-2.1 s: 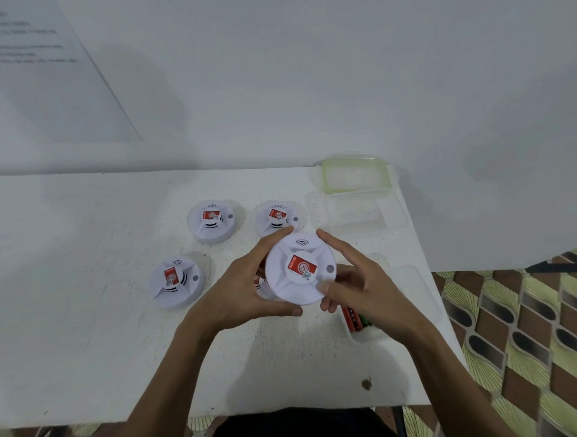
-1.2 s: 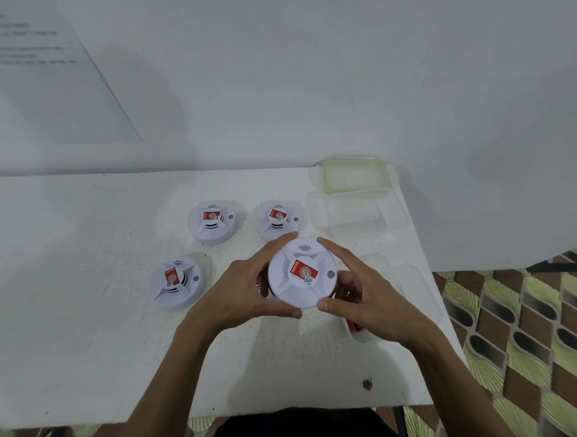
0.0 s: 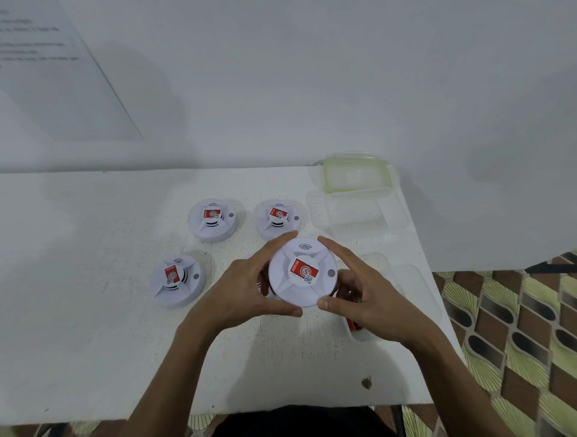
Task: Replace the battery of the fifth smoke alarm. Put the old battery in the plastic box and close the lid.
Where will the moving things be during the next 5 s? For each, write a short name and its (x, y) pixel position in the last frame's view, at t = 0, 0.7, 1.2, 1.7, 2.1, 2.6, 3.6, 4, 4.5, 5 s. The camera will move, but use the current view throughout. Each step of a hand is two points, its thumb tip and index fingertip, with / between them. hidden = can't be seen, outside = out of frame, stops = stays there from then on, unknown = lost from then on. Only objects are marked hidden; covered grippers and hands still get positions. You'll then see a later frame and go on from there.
white round smoke alarm: (303, 271) (302, 272) (302, 273) (276, 265) (193, 235) (142, 219) (144, 224) (138, 225) stops
left hand: (308, 306)/(298, 233) (302, 301)/(290, 243) (307, 305)/(297, 234) (273, 301)/(259, 235) (183, 269)/(173, 210) (124, 242)/(123, 203) (148, 231)/(136, 201) (243, 200)/(236, 175) (328, 172)/(319, 159) (327, 173)/(317, 162)
right hand: (316, 299)/(319, 236) (316, 299)/(319, 235) (314, 300)/(319, 236) (281, 297)/(288, 235) (189, 258)/(199, 211) (138, 233)/(148, 204) (175, 213)/(178, 201) (265, 185)/(265, 176) (367, 166)/(367, 158) (400, 171)/(388, 164)

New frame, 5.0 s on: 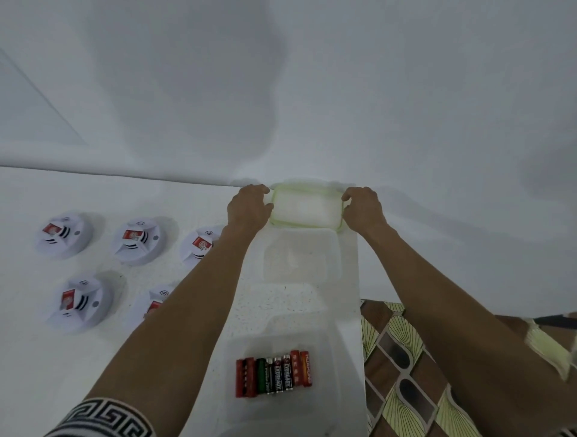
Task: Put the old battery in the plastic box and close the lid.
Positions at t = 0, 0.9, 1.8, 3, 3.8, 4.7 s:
clear plastic lid with green rim: (307, 206) (303, 218) (280, 382) (278, 378) stops
clear plastic lid with green rim: hidden hidden (301, 238) (301, 238) (301, 238) (305, 210)
left hand: (272, 203)/(265, 188) (240, 222)/(242, 208) (210, 395)/(210, 378) (232, 394)/(218, 358) (253, 434)/(266, 330) (264, 203)/(264, 193)
right hand: (356, 209)/(346, 200) (363, 207)/(361, 206) (347, 374)/(341, 366) (326, 386)/(332, 360) outside/(293, 347) (342, 212)/(349, 200)

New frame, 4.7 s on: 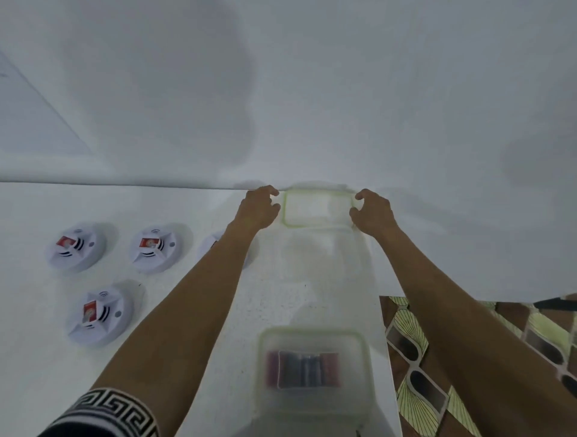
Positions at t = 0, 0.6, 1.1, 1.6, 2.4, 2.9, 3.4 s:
clear plastic lid with green rim: (318, 208) (312, 196) (316, 235) (314, 255) (316, 255) (312, 255) (312, 254)
left hand: (277, 204)/(276, 194) (265, 189)/(266, 188) (250, 236)/(260, 230) (262, 259)/(264, 253) (300, 276)/(287, 226) (296, 287)/(299, 227) (297, 287)/(298, 226)
right hand: (355, 209)/(360, 197) (364, 193)/(358, 191) (373, 229)/(369, 228) (365, 256)/(357, 250) (332, 284)/(333, 235) (330, 288)/(320, 236) (327, 288)/(320, 237)

